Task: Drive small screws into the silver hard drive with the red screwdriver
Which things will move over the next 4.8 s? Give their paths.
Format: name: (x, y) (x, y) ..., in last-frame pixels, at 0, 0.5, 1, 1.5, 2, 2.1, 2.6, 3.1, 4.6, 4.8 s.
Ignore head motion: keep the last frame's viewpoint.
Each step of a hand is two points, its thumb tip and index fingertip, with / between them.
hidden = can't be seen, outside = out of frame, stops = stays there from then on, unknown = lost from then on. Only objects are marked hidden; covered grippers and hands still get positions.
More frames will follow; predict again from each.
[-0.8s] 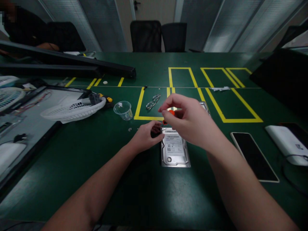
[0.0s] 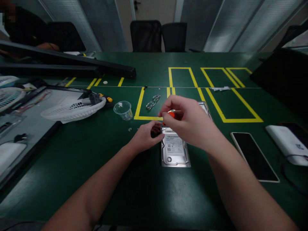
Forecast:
red and black screwdriver: (169, 118) (164, 118) stops
right hand: (162, 114)/(162, 116) (162, 107)/(162, 112) (156, 113)/(156, 120) (161, 113)/(163, 113) (161, 108)/(155, 111) (161, 108)/(159, 111) (155, 116)/(157, 121) (160, 113)/(167, 112) (163, 107)/(158, 109) (159, 109)/(158, 111)

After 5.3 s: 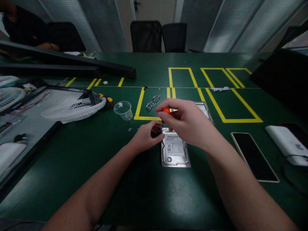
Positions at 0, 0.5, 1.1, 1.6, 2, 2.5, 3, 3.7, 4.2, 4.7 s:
right hand: (158, 114)/(157, 116) (160, 109)/(166, 115) (164, 104)/(156, 110) (160, 112)/(157, 116) (163, 106)/(158, 111) (160, 111)/(158, 115) (160, 111)/(163, 112) (159, 111)/(162, 113) (158, 110)/(157, 118) (160, 114)/(160, 115)

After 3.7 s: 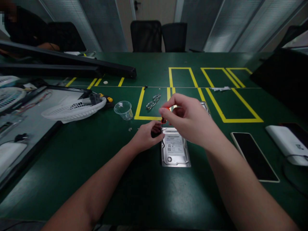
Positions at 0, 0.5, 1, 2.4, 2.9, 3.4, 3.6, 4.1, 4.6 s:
right hand: (160, 110)/(163, 113) (159, 109)/(158, 117) (161, 114)/(161, 115) (160, 109)/(161, 113) (160, 109)/(156, 114) (162, 113)/(159, 113) (159, 111)/(155, 117) (161, 113)/(162, 115) (162, 109)/(161, 114)

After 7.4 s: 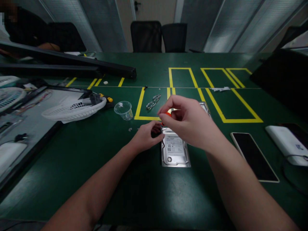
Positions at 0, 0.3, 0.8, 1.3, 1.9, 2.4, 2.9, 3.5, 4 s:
right hand: (160, 116)/(162, 117) (161, 109)/(156, 115) (160, 115)/(163, 116) (164, 107)/(159, 112) (160, 109)/(157, 114) (159, 116)/(163, 119) (161, 110)/(158, 114) (159, 117)/(161, 119) (160, 110)/(159, 115)

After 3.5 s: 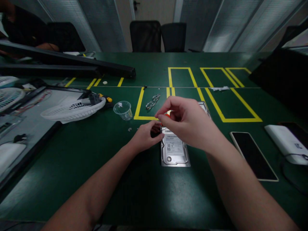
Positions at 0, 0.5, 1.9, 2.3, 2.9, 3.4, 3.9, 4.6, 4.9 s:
right hand: (158, 117)/(160, 119) (159, 110)/(158, 115) (166, 105)/(157, 107) (161, 115)/(165, 116) (161, 111)/(166, 114) (163, 107)/(158, 112) (159, 116)/(162, 116) (160, 114)/(161, 115) (159, 114)/(159, 117)

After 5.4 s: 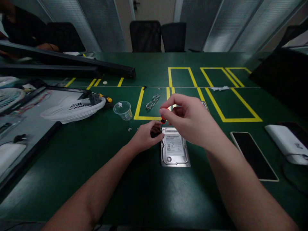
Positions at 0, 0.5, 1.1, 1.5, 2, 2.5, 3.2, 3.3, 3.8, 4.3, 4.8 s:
right hand: (159, 112)/(162, 114) (162, 107)/(157, 113) (158, 117)/(159, 118) (161, 109)/(160, 113) (158, 112)/(158, 116) (159, 116)/(163, 116) (158, 114)/(162, 116) (159, 116)/(163, 117) (166, 105)/(157, 109) (159, 116)/(158, 113) (161, 108)/(160, 114)

